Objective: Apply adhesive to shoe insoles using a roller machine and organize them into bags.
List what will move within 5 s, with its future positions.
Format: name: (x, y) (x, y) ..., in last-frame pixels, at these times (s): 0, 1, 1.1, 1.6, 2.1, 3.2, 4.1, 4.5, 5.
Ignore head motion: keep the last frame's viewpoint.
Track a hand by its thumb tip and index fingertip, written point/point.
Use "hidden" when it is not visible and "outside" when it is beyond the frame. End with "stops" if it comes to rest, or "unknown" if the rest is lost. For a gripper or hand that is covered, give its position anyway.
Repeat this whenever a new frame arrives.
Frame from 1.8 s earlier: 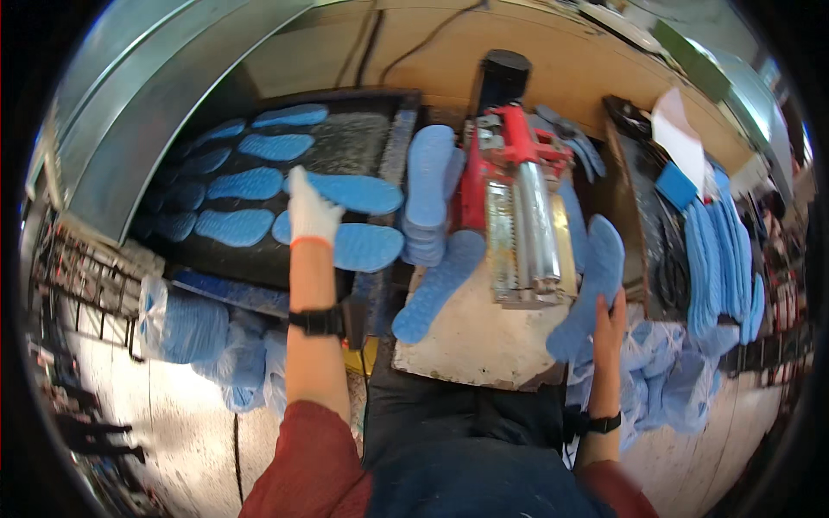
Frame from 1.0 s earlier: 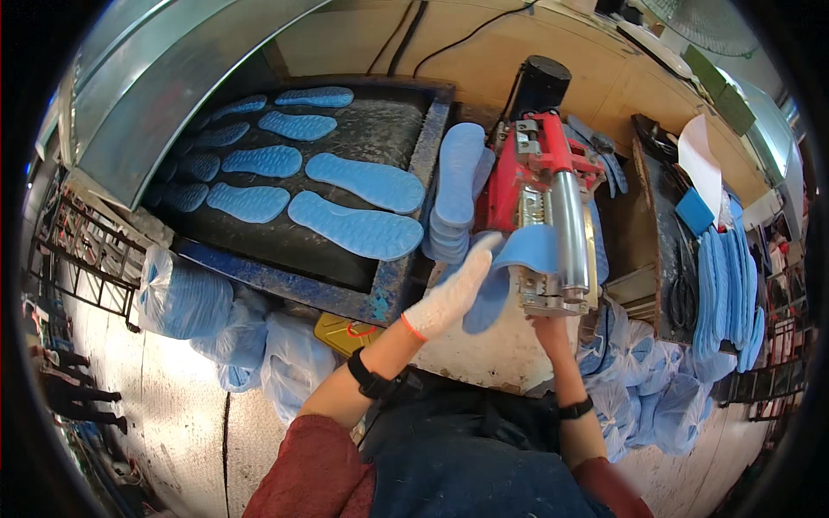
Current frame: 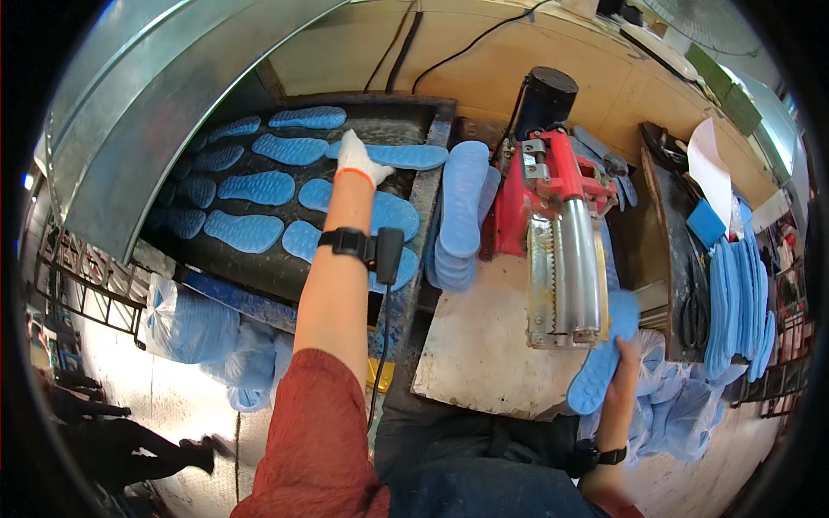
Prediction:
blue insole: (605, 352) (522, 339) (494, 368) (408, 110) (376, 129) stops
thick stack of blue insoles: (460, 214) (460, 214) (460, 214) (460, 214) (482, 206) (504, 328) (376, 403) (377, 384) (385, 389)
left hand: (351, 126)/(378, 121) (469, 301)/(501, 301) (447, 306)/(488, 314) (368, 92)/(397, 101) (463, 208)/(456, 198) (503, 378)/(464, 337) unknown
right hand: (619, 338)/(616, 322) (543, 334)/(541, 333) (539, 341)/(541, 338) (536, 352)/(546, 334) (533, 350)/(539, 336) (502, 346)/(488, 339) (426, 413)/(430, 349) (437, 401)/(418, 410) (414, 406)/(426, 389)

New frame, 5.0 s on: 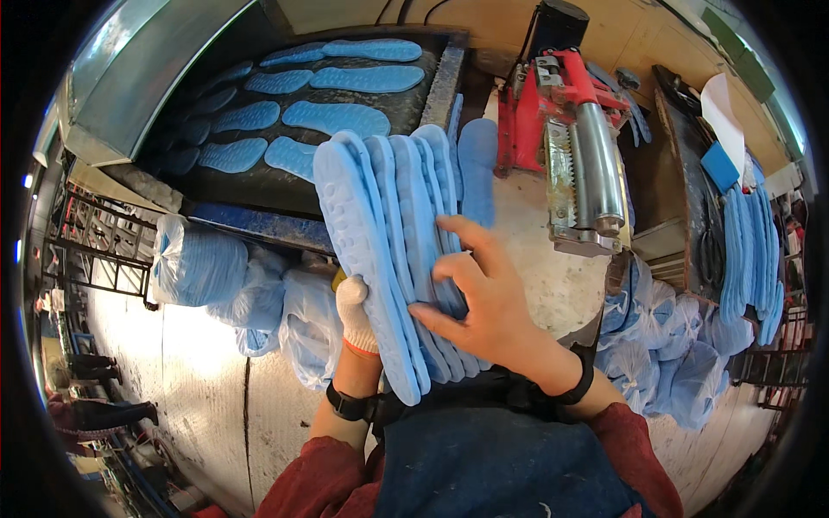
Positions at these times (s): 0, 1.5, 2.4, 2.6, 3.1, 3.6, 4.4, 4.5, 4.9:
thick stack of blue insoles: (395, 259) (369, 254) (472, 233) (507, 263) (495, 266) (518, 286) (481, 288) (486, 287) (531, 288)
blue insole: (477, 168) (419, 277) (549, 284) (531, 266) (634, 333) (766, 312) (774, 312) stops
left hand: (355, 280)/(399, 225) (306, 299)/(339, 258) (391, 262)/(401, 242) (443, 231)/(439, 222) (476, 231)/(436, 205) (481, 220)/(474, 185) (467, 243)/(462, 235) (467, 239)/(462, 231) (500, 230)/(496, 202)
right hand: (425, 307)/(439, 282) (432, 287)/(414, 234) (538, 327)/(553, 290) (520, 269)/(557, 235) (656, 361)/(667, 328) (786, 313)/(790, 307) (767, 333)/(763, 323) (698, 365)/(690, 348) (594, 339)/(589, 331)

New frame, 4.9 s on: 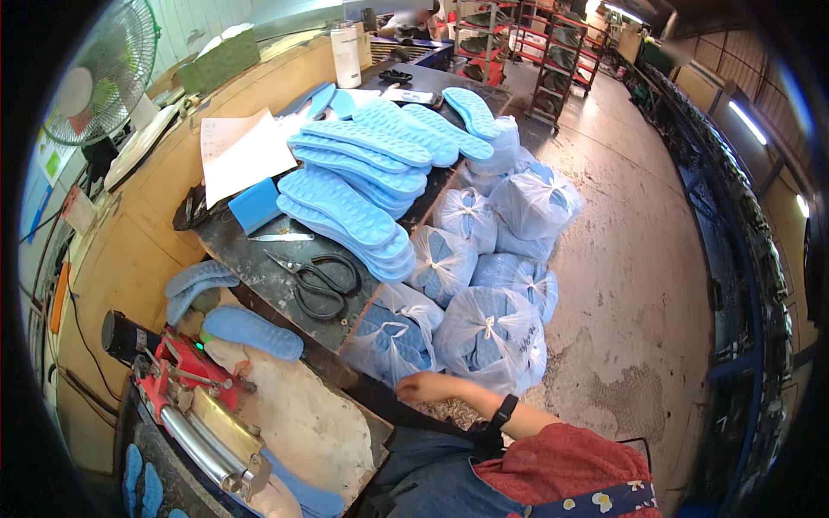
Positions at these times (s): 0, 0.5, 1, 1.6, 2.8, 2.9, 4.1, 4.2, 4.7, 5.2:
thick stack of blue insoles: (304, 492) (303, 500) (312, 507) (312, 504) (270, 487) stops
blue insole: (254, 332) (254, 332) (247, 335) (292, 398) (314, 439) (314, 439) hidden hidden hidden hidden
small stack of blue insoles: (470, 115) (470, 115) (470, 115) (470, 115) (470, 115) (461, 110) (313, 452) (305, 450) (313, 444) (312, 447)
left hand: (269, 474)/(248, 466) (270, 477)/(253, 469) (281, 481)/(259, 480) (280, 482)/(260, 474) unknown
right hand: (402, 396)/(397, 392) (421, 377)/(415, 371) (252, 333)/(263, 308) (310, 399)/(296, 364) (491, 113)/(503, 117) (459, 119)/(469, 122) (344, 468)/(325, 444) (343, 470)/(329, 443) (489, 341)/(494, 334) (492, 338)/(493, 340)

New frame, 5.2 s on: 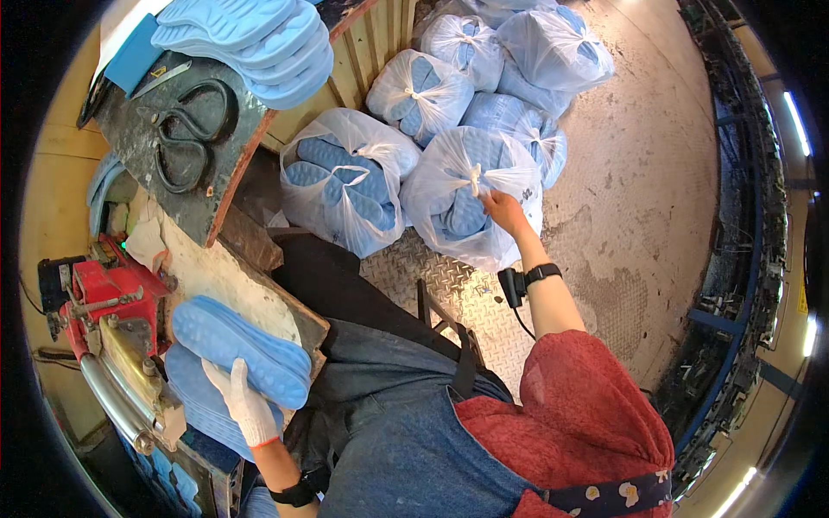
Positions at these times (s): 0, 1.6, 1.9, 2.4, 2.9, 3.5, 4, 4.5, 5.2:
small stack of blue insoles: (242, 350) hidden (243, 352) (244, 351) (230, 362) (228, 402) (218, 402) (212, 370) (217, 394)
small bunch of blue insoles: hidden (514, 187) (514, 187) (514, 187) (485, 236) (258, 400) (226, 365) (214, 334) (194, 352)
right hand: (484, 198)/(484, 202) (542, 191)/(566, 188) (504, 204)/(537, 205) (497, 214)/(527, 219) (535, 266)/(525, 212) (247, 365)/(237, 323) (236, 286)/(253, 287) (261, 280)/(257, 259) (249, 280)/(238, 265)

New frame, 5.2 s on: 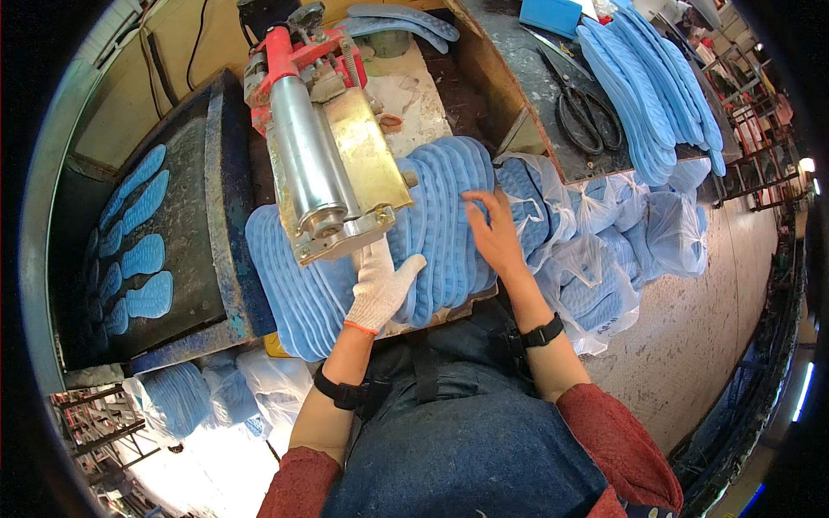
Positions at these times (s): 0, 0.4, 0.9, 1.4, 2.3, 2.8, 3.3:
left hand: (417, 261)/(379, 219) (419, 263)/(379, 218) (414, 258)/(377, 223) (249, 300)/(256, 293) (245, 271)/(235, 261) (246, 270)/(244, 268) (265, 415)/(264, 403)
right hand: (467, 211)/(468, 194) (454, 208)/(452, 180) (451, 207)/(431, 197) (515, 174)/(511, 171) (608, 117)/(611, 107) (584, 143)/(583, 96) (588, 149)/(595, 105)

